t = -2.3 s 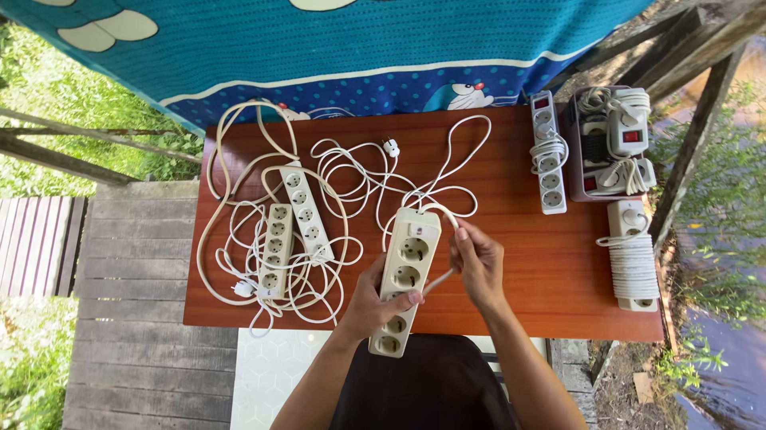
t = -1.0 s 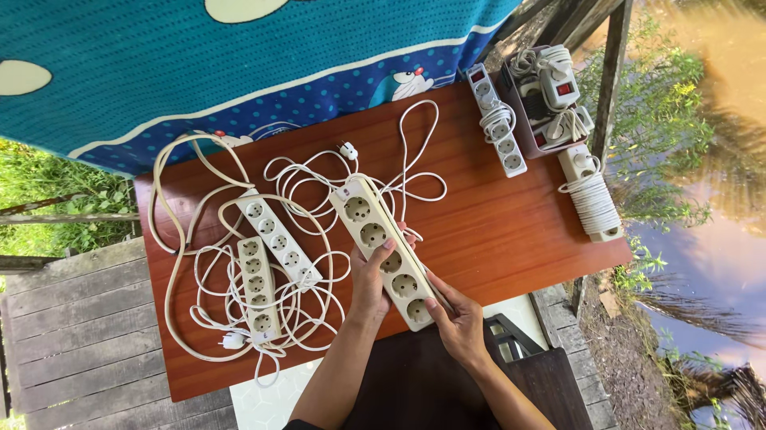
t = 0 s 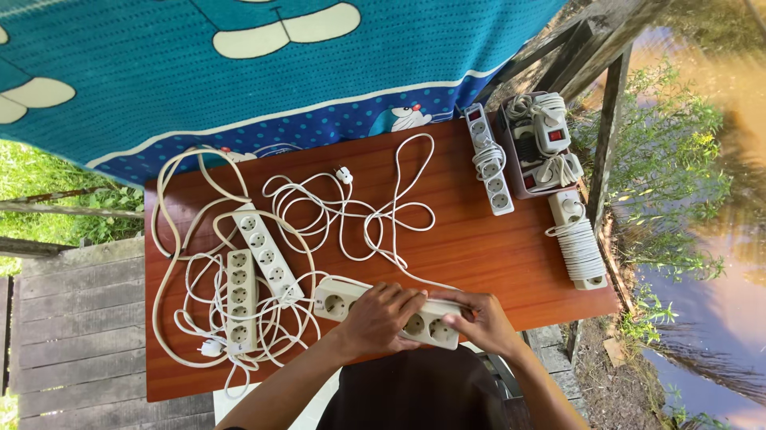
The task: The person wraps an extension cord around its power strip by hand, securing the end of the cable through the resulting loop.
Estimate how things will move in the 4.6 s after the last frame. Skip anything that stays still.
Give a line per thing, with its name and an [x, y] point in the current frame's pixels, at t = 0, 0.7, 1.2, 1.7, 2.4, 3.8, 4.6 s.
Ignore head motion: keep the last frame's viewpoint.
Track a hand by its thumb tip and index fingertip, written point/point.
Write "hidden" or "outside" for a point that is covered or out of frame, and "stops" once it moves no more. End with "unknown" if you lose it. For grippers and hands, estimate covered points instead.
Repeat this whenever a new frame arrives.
cream five-socket power strip with white cord: [388, 313] [363, 266] [384, 291] [398, 307] [398, 303] [385, 288] [403, 311]
left hand: [418, 347]/[420, 291] [408, 270]/[389, 236] [415, 330]/[417, 286] [434, 337]/[430, 295] [437, 331]/[433, 289] [427, 315]/[416, 276] [437, 345]/[441, 290]
right hand: [444, 318]/[436, 298] [445, 303]/[446, 293] [446, 317]/[458, 300] [455, 300]/[470, 288] [459, 294]/[472, 284] [448, 298]/[464, 292] [461, 289]/[455, 295]

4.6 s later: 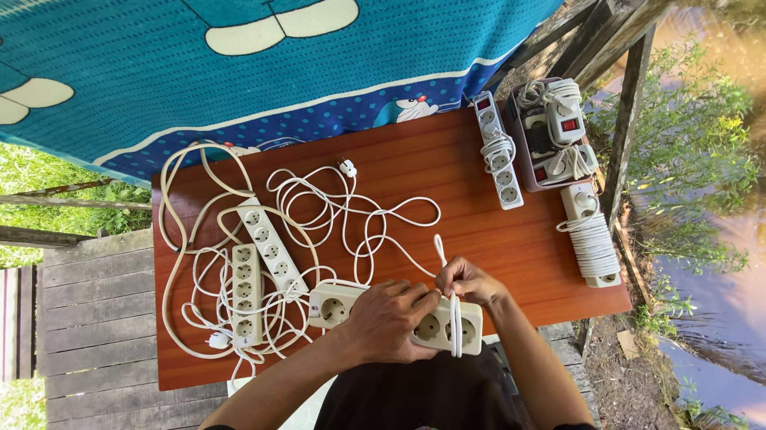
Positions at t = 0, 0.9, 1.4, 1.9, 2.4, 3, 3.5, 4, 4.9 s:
cream five-socket power strip with white cord: [396, 317] [363, 272] [374, 290] [390, 306] [398, 313] [326, 258] [320, 267] [364, 294] [381, 311]
left hand: [432, 351]/[434, 294] [414, 274]/[398, 221] [416, 317]/[428, 264] [433, 352]/[434, 295] [441, 355]/[444, 279] [330, 226]/[327, 197] [369, 250]/[338, 213] [418, 316]/[421, 255] [432, 353]/[411, 276]
right hand: [455, 290]/[449, 295] [440, 305]/[446, 303] [442, 307]/[458, 293] [450, 321]/[462, 297] [435, 280]/[451, 287] [441, 285]/[442, 281] [457, 287]/[459, 281] [442, 267]/[457, 261] [441, 261]/[447, 269]

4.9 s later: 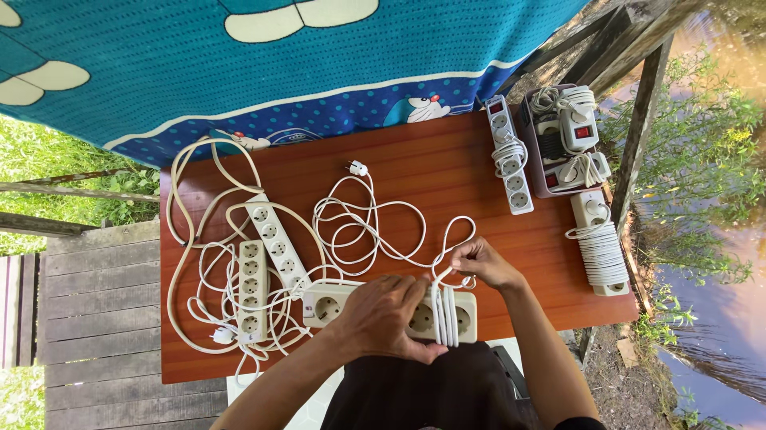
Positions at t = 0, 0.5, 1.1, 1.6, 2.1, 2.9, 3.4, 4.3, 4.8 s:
cream five-socket power strip with white cord: [389, 311] [404, 302] [405, 285] [413, 280] [411, 285] [351, 261] [393, 299] [407, 326] [368, 292]
left hand: [441, 356]/[423, 278] [455, 348]/[461, 272] [452, 285]/[420, 227] [460, 317]/[425, 231] [436, 300]/[423, 239] [382, 266]/[371, 215] [402, 323]/[439, 279] [414, 357]/[448, 299] [387, 312]/[383, 246]
right hand: [450, 263]/[456, 272] [443, 289]/[442, 292] [460, 280]/[454, 306] [449, 276]/[440, 282] [449, 275]/[442, 296] [453, 292]/[463, 296] [446, 285]/[465, 271] [445, 297]/[451, 291] [441, 280]/[423, 260]

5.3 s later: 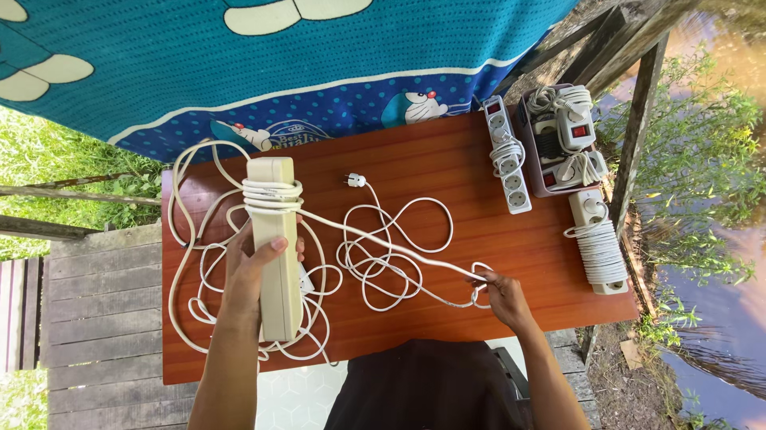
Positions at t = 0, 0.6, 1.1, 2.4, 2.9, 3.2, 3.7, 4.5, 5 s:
cream five-socket power strip with white cord: [276, 251] [227, 217] [294, 258] [396, 318] [284, 219] [237, 223] [183, 218] [353, 274] [382, 274]
left hand: [283, 240]/[290, 215] [253, 210]/[219, 159] [313, 262]/[329, 215] [415, 353]/[425, 280] [300, 207]/[287, 169] [247, 199]/[232, 173] [204, 198]/[162, 163] [383, 293]/[367, 221] [407, 280]/[374, 236]
right hand: [480, 279]/[468, 276] [520, 286]/[521, 289] [571, 294]/[571, 300] [434, 230]/[445, 232] [451, 261]/[441, 233] [497, 263]/[478, 256] [529, 279]/[522, 282] [396, 294]/[385, 245] [385, 268]/[391, 240]

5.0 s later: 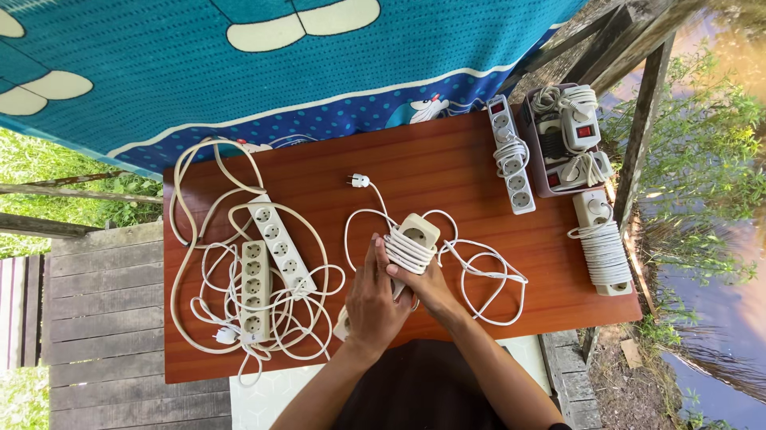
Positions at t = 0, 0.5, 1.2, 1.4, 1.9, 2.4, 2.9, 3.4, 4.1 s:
cream five-socket power strip with white cord: [387, 277] [422, 304] [411, 303] [409, 270] [401, 238] [429, 249] [433, 270] [439, 266] [461, 261]
left hand: [412, 283]/[380, 239] [397, 300]/[383, 216] [395, 314]/[392, 278] [395, 286]/[381, 262] [366, 263]/[359, 253] [381, 272]/[385, 261] [401, 289]/[399, 283] [400, 288]/[405, 287] [432, 314]/[415, 267]
right hand: [390, 271]/[396, 242] [404, 315]/[388, 294] [420, 277]/[421, 281] [403, 276]/[400, 278] [406, 309]/[396, 289] [426, 300]/[415, 270] [437, 311]/[423, 308] [444, 309]/[438, 307] [445, 292]/[439, 288]

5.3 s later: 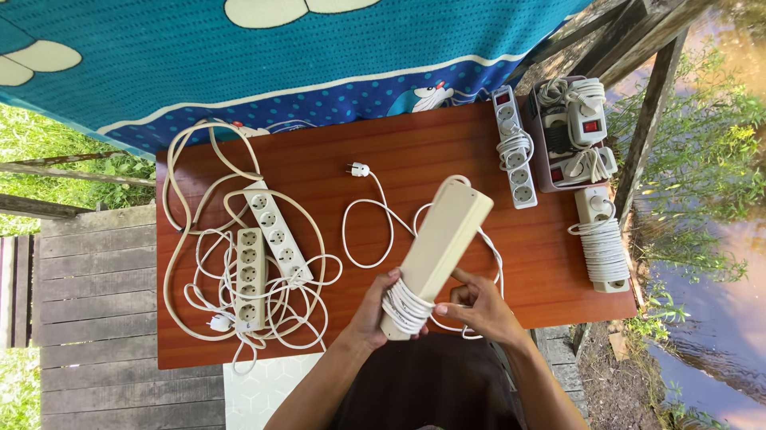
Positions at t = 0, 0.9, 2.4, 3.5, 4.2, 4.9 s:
cream five-socket power strip with white cord: [434, 258] [463, 260] [453, 279] [452, 260] [442, 250] [434, 255]
left hand: [395, 271]/[426, 286] [442, 316]/[425, 266] [409, 289]/[452, 309] [431, 314]/[416, 271] [425, 295]/[410, 256] [427, 319]/[416, 265]
right hand: [436, 309]/[442, 266] [437, 293]/[443, 290] [472, 328]/[455, 306] [442, 298]/[444, 283] [442, 288]/[431, 276] [443, 298]/[449, 255]

